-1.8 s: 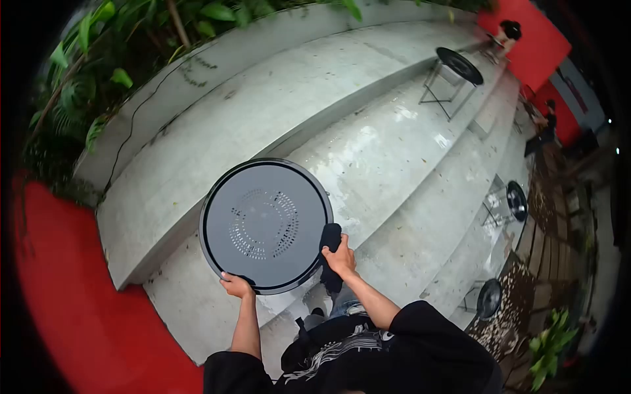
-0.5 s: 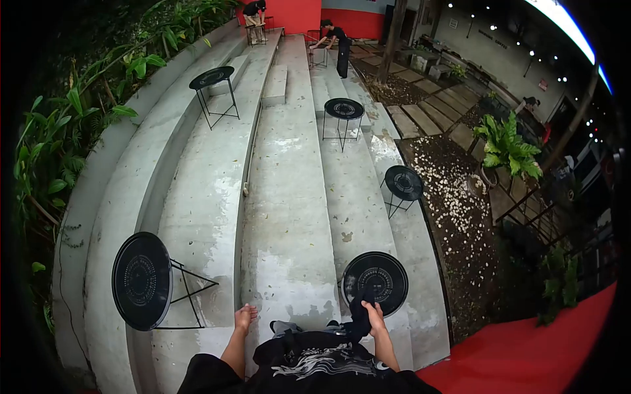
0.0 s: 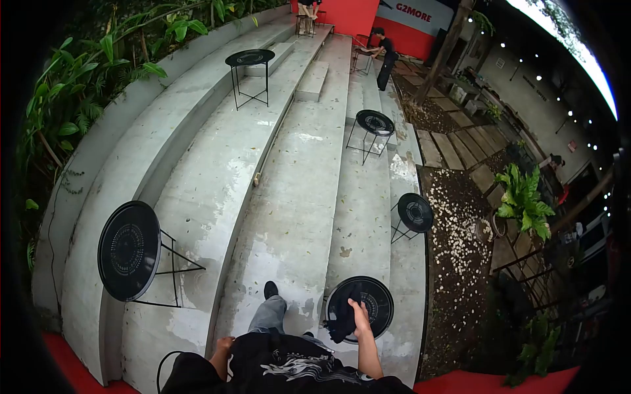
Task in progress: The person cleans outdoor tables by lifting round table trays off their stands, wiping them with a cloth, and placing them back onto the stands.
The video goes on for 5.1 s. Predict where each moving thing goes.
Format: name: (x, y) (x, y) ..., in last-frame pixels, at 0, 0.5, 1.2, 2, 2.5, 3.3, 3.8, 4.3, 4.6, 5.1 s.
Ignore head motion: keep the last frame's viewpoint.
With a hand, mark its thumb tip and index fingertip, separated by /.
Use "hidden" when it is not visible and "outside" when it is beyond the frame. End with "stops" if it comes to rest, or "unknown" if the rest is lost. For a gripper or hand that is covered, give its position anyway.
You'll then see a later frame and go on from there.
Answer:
dark cleaning cloth: (342, 315) (324, 236) (337, 130) (309, 64) (301, 47) (290, 35) (277, 41) (260, 48) (259, 51) (235, 56)
left hand: (232, 337)/(234, 338) (216, 252)/(220, 252) (238, 199)/(241, 202) (272, 97)/(274, 100) (300, 45)/(290, 42) (294, 38)/(294, 34) (283, 38)/(280, 38) (246, 65)/(244, 71) (247, 61)/(243, 65) (246, 62)/(242, 66)
right hand: (349, 301)/(355, 300) (329, 217)/(335, 223) (348, 128)/(338, 126) (322, 61)/(310, 60) (310, 47)/(301, 49) (297, 34)/(289, 36) (279, 37)/(275, 41) (260, 51)/(260, 48) (257, 55)/(256, 50) (234, 59)/(231, 56)

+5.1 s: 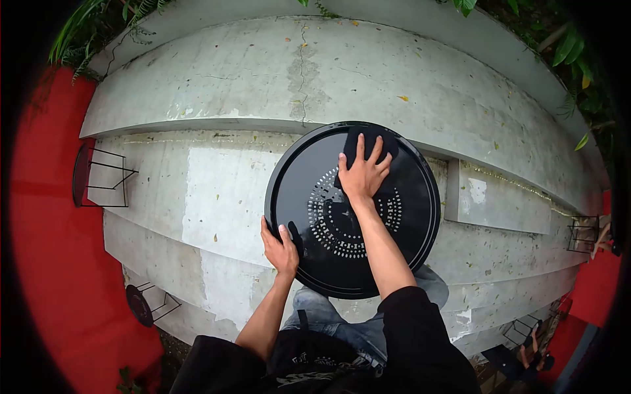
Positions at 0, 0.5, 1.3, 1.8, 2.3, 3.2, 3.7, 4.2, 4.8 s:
dark cleaning cloth: (367, 153) (361, 248) (406, 217) (272, 194) (401, 130) (280, 182) (389, 160) (332, 255) (355, 243)
right hand: (344, 156)/(363, 136) (349, 265)/(352, 242) (395, 229)/(403, 210) (270, 218)/(254, 205) (394, 134)/(401, 119) (275, 201)/(266, 184) (378, 168)/(388, 150) (334, 272)/(326, 255) (346, 264)/(346, 245)

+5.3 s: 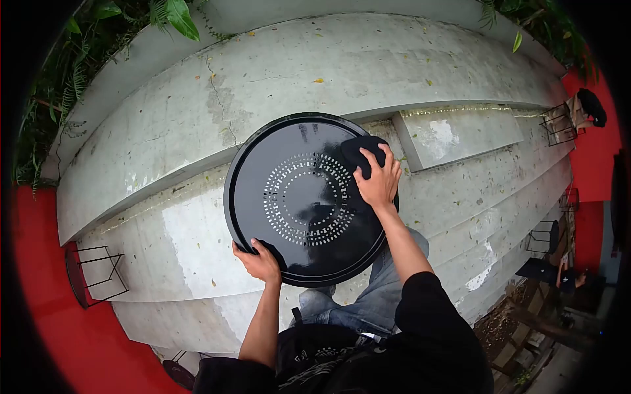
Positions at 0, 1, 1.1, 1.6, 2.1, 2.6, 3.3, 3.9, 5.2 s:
dark cleaning cloth: (364, 158) (386, 208) (385, 196) (330, 119) (291, 229) (332, 146) (349, 202) (300, 240) (370, 223)
right hand: (361, 169)/(364, 150) (373, 225)/(384, 203) (376, 208)/(387, 188) (325, 130)/(329, 109) (298, 248)/(288, 231) (327, 155)/(333, 137) (347, 217)/(347, 198) (306, 254)/(298, 239) (364, 239)/(367, 219)

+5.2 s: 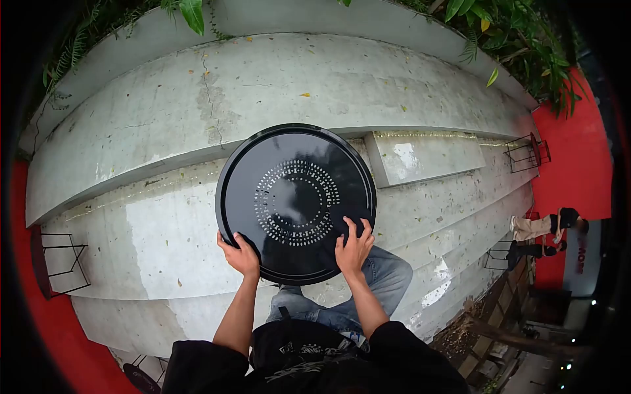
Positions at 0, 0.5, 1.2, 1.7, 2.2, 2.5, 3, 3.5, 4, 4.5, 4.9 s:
dark cleaning cloth: (350, 224) (344, 153) (312, 263) (339, 320) (305, 381) outside outside outside (77, 352) (54, 307) hidden
left hand: (236, 232)/(219, 230) (244, 221)/(223, 222) (246, 227)/(223, 225) (306, 324)/(295, 300) outside/(312, 383) outside outside outside/(124, 393) (102, 389)/(102, 384) (88, 369)/(89, 367) unknown
right hand: (343, 238)/(348, 219) (341, 165)/(342, 150) (309, 251)/(307, 230) (350, 311)/(325, 305) (316, 365)/(295, 367) (279, 387)/(266, 389) outside (127, 383)/(129, 388) (77, 353)/(79, 353) (52, 309)/(51, 301) unknown

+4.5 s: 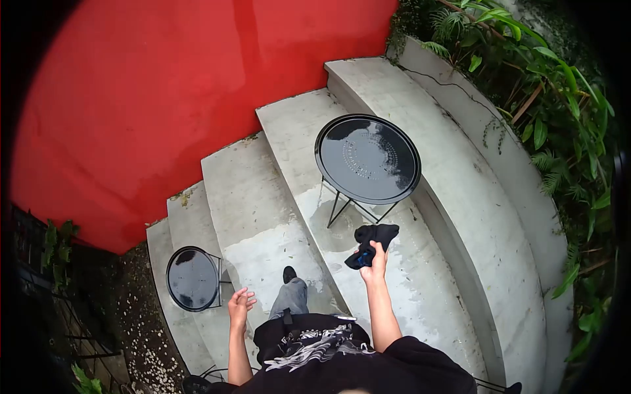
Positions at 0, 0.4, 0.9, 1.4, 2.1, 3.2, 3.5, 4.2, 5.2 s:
dark cleaning cloth: (372, 244) (386, 174) (315, 127) (360, 121) (342, 126) (386, 126) (336, 132) (367, 120) (356, 125)
left hand: (245, 292)/(246, 287) (214, 211)/(216, 208) (238, 155)/(239, 156) (278, 120)/(282, 120) (320, 133)/(323, 135) (322, 136)/(324, 132) (320, 137)/(321, 138) (328, 129)/(329, 134) (334, 118)/(334, 125)
right hand: (370, 242)/(379, 236) (375, 177)/(398, 173) (306, 139)/(317, 125) (357, 134)/(364, 118) (332, 139)/(336, 124) (370, 126)/(387, 120) (325, 148)/(331, 130) (351, 126)/(363, 116) (340, 130)/(352, 123)

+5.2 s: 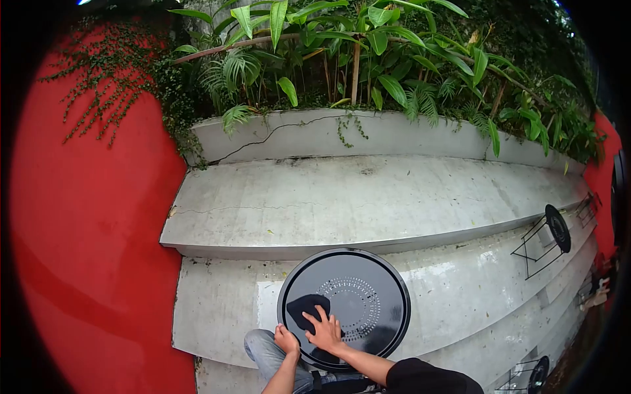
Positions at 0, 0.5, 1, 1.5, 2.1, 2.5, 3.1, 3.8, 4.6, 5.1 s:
dark cleaning cloth: (309, 311) (320, 285) (334, 342) (352, 279) (360, 267) (361, 328) (364, 334) (370, 327) (313, 328) (356, 266)
right hand: (308, 333)/(305, 314) (325, 302)/(319, 287) (342, 365)/(333, 349) (344, 301)/(347, 282) (356, 281)/(361, 266) (359, 346)/(362, 329) (360, 353)/(363, 335) (365, 348)/(371, 324) (320, 349)/(310, 331) (344, 278)/(353, 261)

